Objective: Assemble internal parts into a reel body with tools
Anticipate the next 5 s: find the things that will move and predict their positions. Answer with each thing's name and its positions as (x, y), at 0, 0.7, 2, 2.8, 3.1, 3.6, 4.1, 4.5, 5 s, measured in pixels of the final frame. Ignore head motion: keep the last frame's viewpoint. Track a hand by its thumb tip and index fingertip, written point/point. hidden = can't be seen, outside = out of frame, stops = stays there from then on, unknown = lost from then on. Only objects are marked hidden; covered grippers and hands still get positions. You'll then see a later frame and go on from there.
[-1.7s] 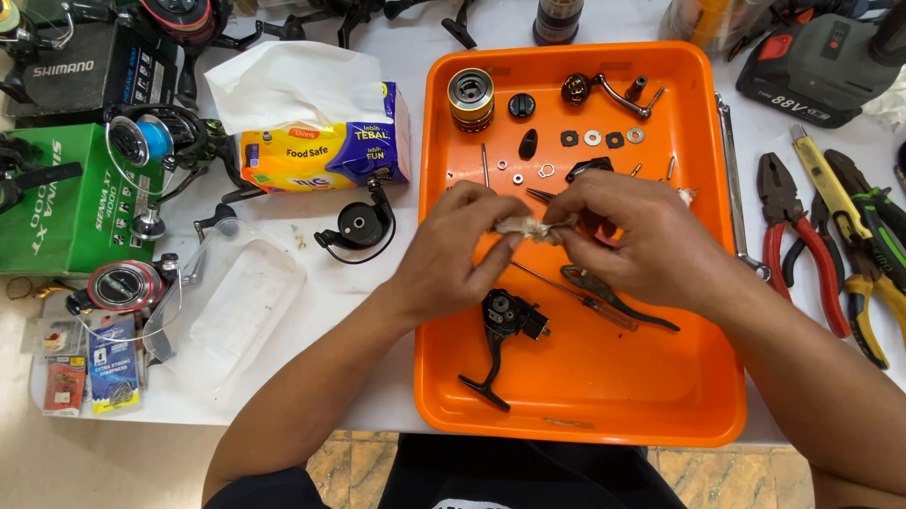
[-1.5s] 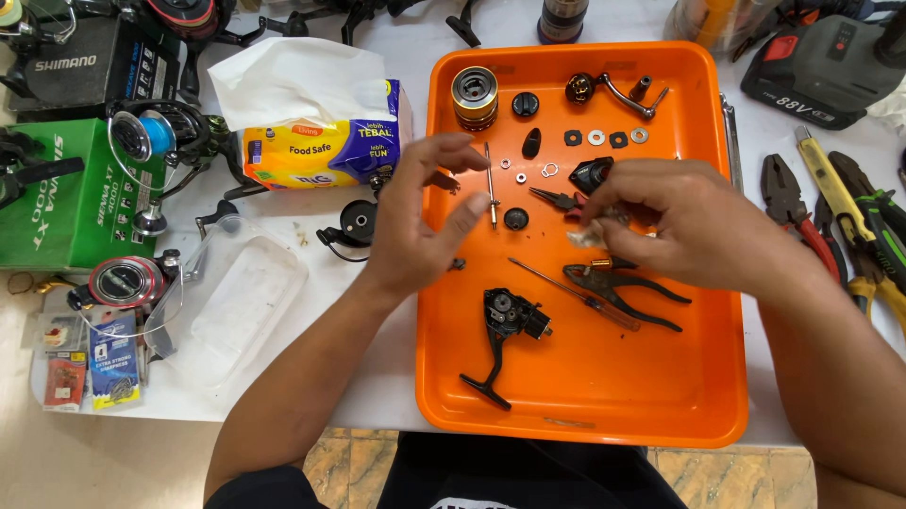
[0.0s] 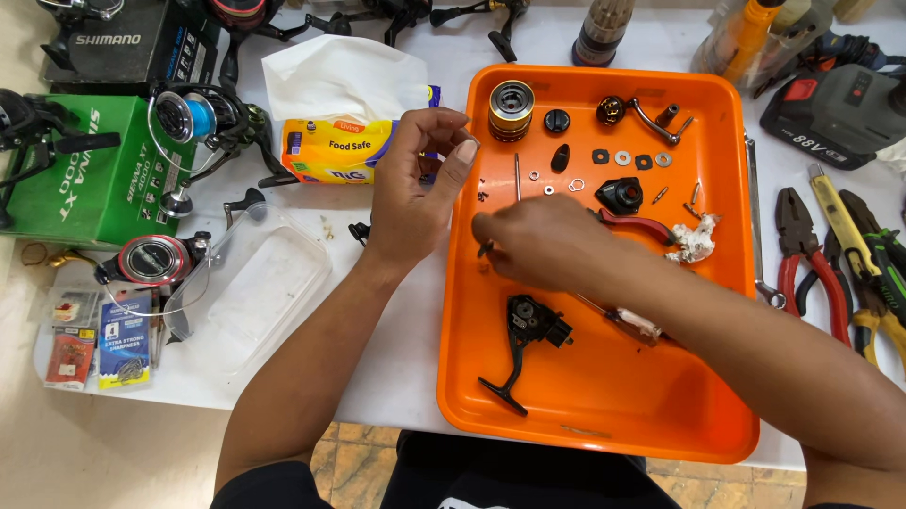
stained twisted tissue: (637, 324) (637, 324) (637, 324) (637, 324) (633, 301) (619, 238) (570, 219) (587, 208) (586, 232)
small dark metal reel part: (486, 249) (557, 224) (485, 244) stops
left hand: (466, 144)/(463, 120) (567, 253)/(543, 195) (500, 177)/(490, 154) (504, 184)/(494, 162) (514, 191)/(503, 172) (585, 265)/(578, 231) (565, 232)/(553, 223) (553, 218)/(554, 197) (568, 248)/(572, 241)
right hand: (498, 251)/(489, 234) (561, 230)/(554, 202) (491, 246)/(482, 234) (514, 254)/(506, 233) (647, 317)/(653, 313) (628, 251)/(614, 240) (565, 244)/(571, 237) (587, 220)/(577, 226) (582, 231)/(585, 254)

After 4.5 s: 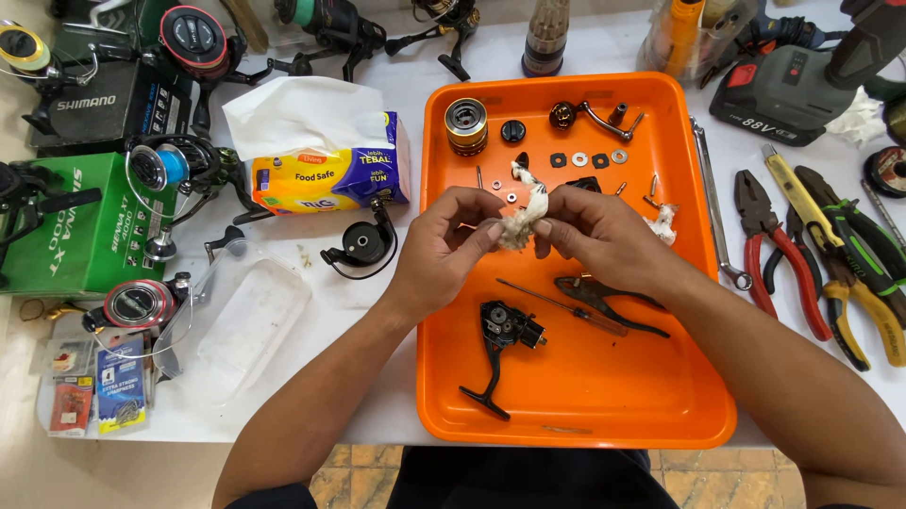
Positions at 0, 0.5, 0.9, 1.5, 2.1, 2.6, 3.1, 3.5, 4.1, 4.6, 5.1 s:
stained twisted tissue: (524, 215) (527, 237) (522, 232) (517, 235) (582, 269) (643, 351) (648, 333) stops
black reel body: (504, 329) (504, 329) (504, 329) (504, 329) (506, 330) (512, 335) (483, 243) (468, 224) (484, 242) (385, 175) (422, 194)
left hand: (503, 227)/(503, 207) (522, 254)/(525, 247) (517, 246)/(516, 238) (520, 243)/(508, 237) (516, 364)/(533, 304) (519, 354)/(532, 310) (512, 260)/(508, 232) (484, 207)/(469, 192) (446, 195)/(515, 185) (301, 156)/(378, 107) (350, 170)/(428, 135)
right hand: (538, 225)/(531, 232) (534, 236)/(541, 258) (540, 223)/(540, 229) (531, 230)/(519, 220) (600, 268)/(593, 260) (629, 367)/(649, 362) (604, 257)/(594, 233) (539, 237)/(541, 240) (569, 183)/(552, 170) (583, 206)/(582, 189) (620, 150)/(640, 162)

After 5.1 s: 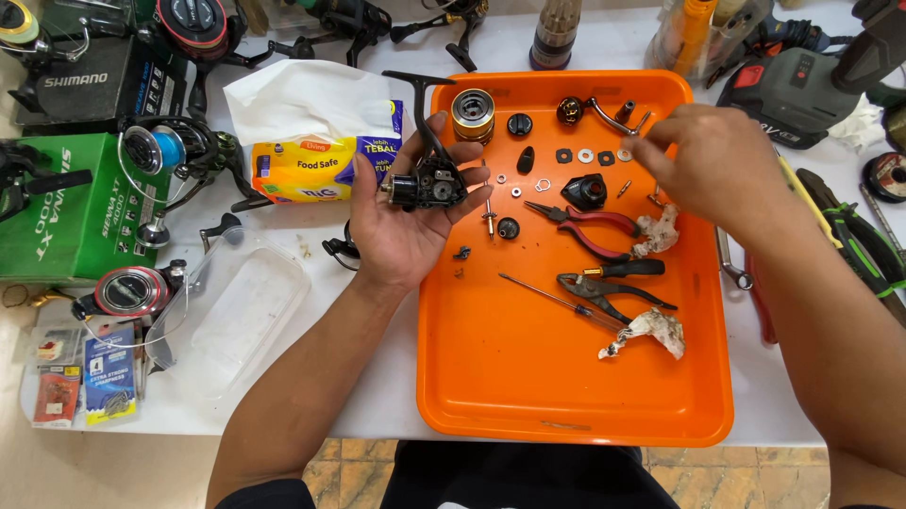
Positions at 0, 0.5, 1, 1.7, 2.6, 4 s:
black reel body: (430, 184) (435, 189) (329, 147) (376, 163) (435, 190) (467, 199)
black screwdriver with gold collar: (628, 267) (628, 267) (628, 267) (619, 263) (632, 255) (648, 196)
left hand: (360, 157)/(441, 123) (371, 161)/(444, 129) (225, 140)/(308, 69) (281, 146)/(372, 92) (364, 163)/(452, 129) (449, 202)/(482, 138)
right hand: (630, 146)/(649, 159) (634, 140)/(624, 122) (651, 259)/(643, 244) (616, 281)/(611, 263) (617, 274)/(618, 266) (630, 211)/(630, 201)

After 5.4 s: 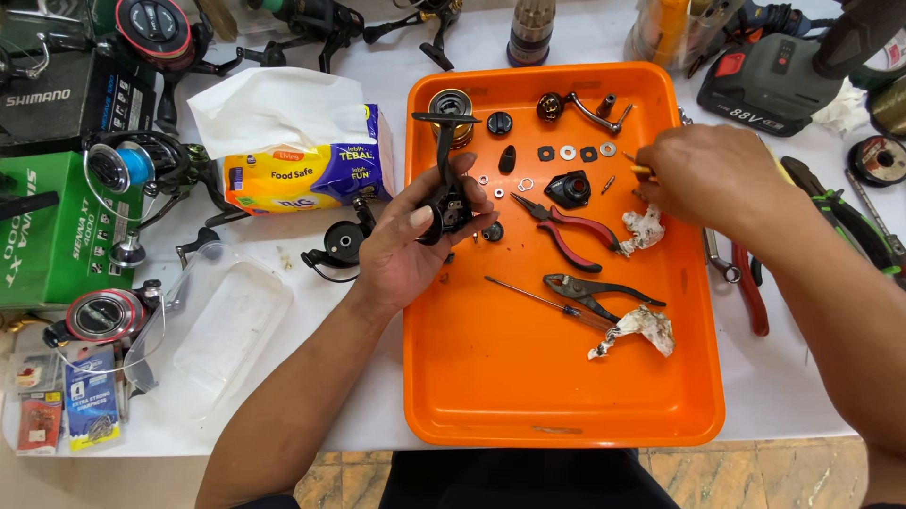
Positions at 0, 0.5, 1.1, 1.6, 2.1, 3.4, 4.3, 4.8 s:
black reel body: (444, 209) (447, 210) (446, 212) (452, 220) (458, 256) (455, 246) (458, 266) (456, 268)
black screwdriver with gold collar: (646, 171) (678, 170) (619, 192) (560, 212) (569, 215) (552, 238) (537, 265) (531, 268)
small metal screwdriver bit: (638, 195) (638, 195) (573, 212) (500, 230) (503, 225) (500, 241) (480, 254) (479, 254)
left hand: (427, 214)/(468, 161) (427, 214)/(472, 161) (428, 214)/(469, 160) (446, 224)/(471, 179) (476, 225)/(493, 220) (493, 246)/(491, 250) (459, 223)/(498, 213) (465, 229)/(496, 211)
right hand: (648, 188)/(654, 178) (681, 176)/(672, 172) (622, 205)/(630, 189) (513, 229)/(511, 214) (512, 226)/(508, 213) (527, 239)/(510, 234) (519, 261)/(497, 254) (510, 276)/(487, 247)

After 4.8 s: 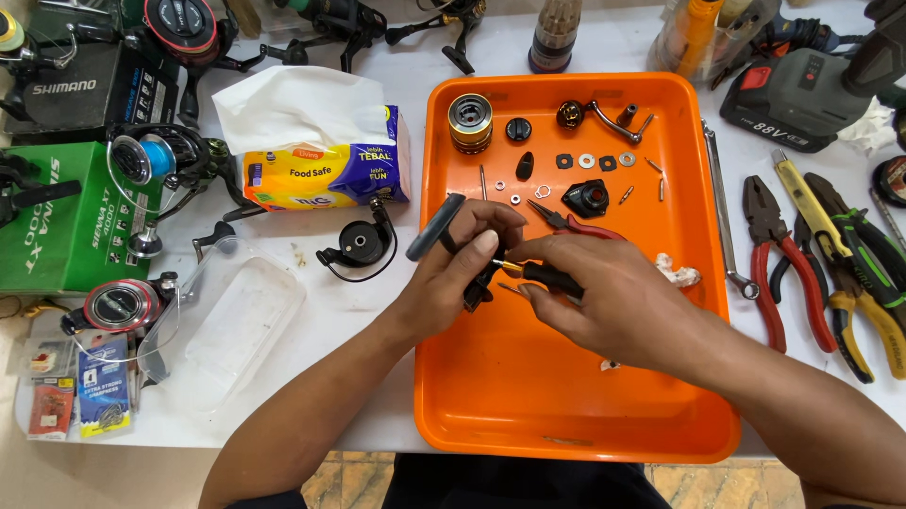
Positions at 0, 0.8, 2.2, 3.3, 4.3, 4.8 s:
black reel body: (473, 274) (472, 272) (467, 258) (473, 256) stops
black screwdriver with gold collar: (549, 277) (541, 277) (538, 256) (548, 244) (541, 251) (530, 248)
left hand: (484, 236)/(515, 219) (492, 248)/(523, 180) (472, 221)/(497, 161) (482, 211)/(513, 176) stops
right hand: (527, 284)/(505, 254) (522, 277)/(508, 260) (520, 262)/(515, 219) (528, 238)/(523, 198) (521, 265)/(510, 210) (525, 239)/(524, 206)

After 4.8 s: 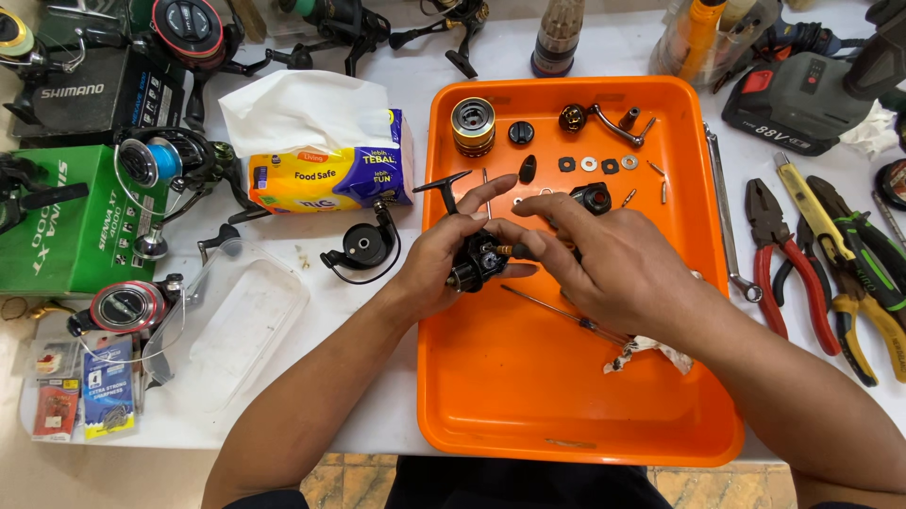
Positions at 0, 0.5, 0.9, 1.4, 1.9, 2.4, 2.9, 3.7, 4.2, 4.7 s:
black screwdriver with gold collar: (534, 250) (551, 253) (550, 253) (548, 263) (535, 271) (528, 271) (517, 272) (531, 267) (557, 241) (589, 221)
small metal screwdriver bit: hidden hidden hidden hidden hidden hidden hidden hidden (525, 225) (575, 188)
left hand: (487, 217)/(517, 182) (486, 219)/(516, 184) (488, 220)/(516, 183) (491, 218)/(518, 181) (496, 226)/(521, 187) (497, 226)/(519, 186) (497, 224)/(521, 185) (501, 229)/(525, 190) (491, 226)/(519, 184) (494, 249)/(510, 167)
right hand: (530, 241)/(528, 208) (538, 255)/(522, 214) (535, 260)/(520, 212) (540, 272)/(501, 232) (532, 277)/(496, 253) (526, 272)/(500, 261) (528, 268)/(498, 254) (533, 278)/(507, 245) (551, 255)/(535, 226) (561, 216)/(539, 232)

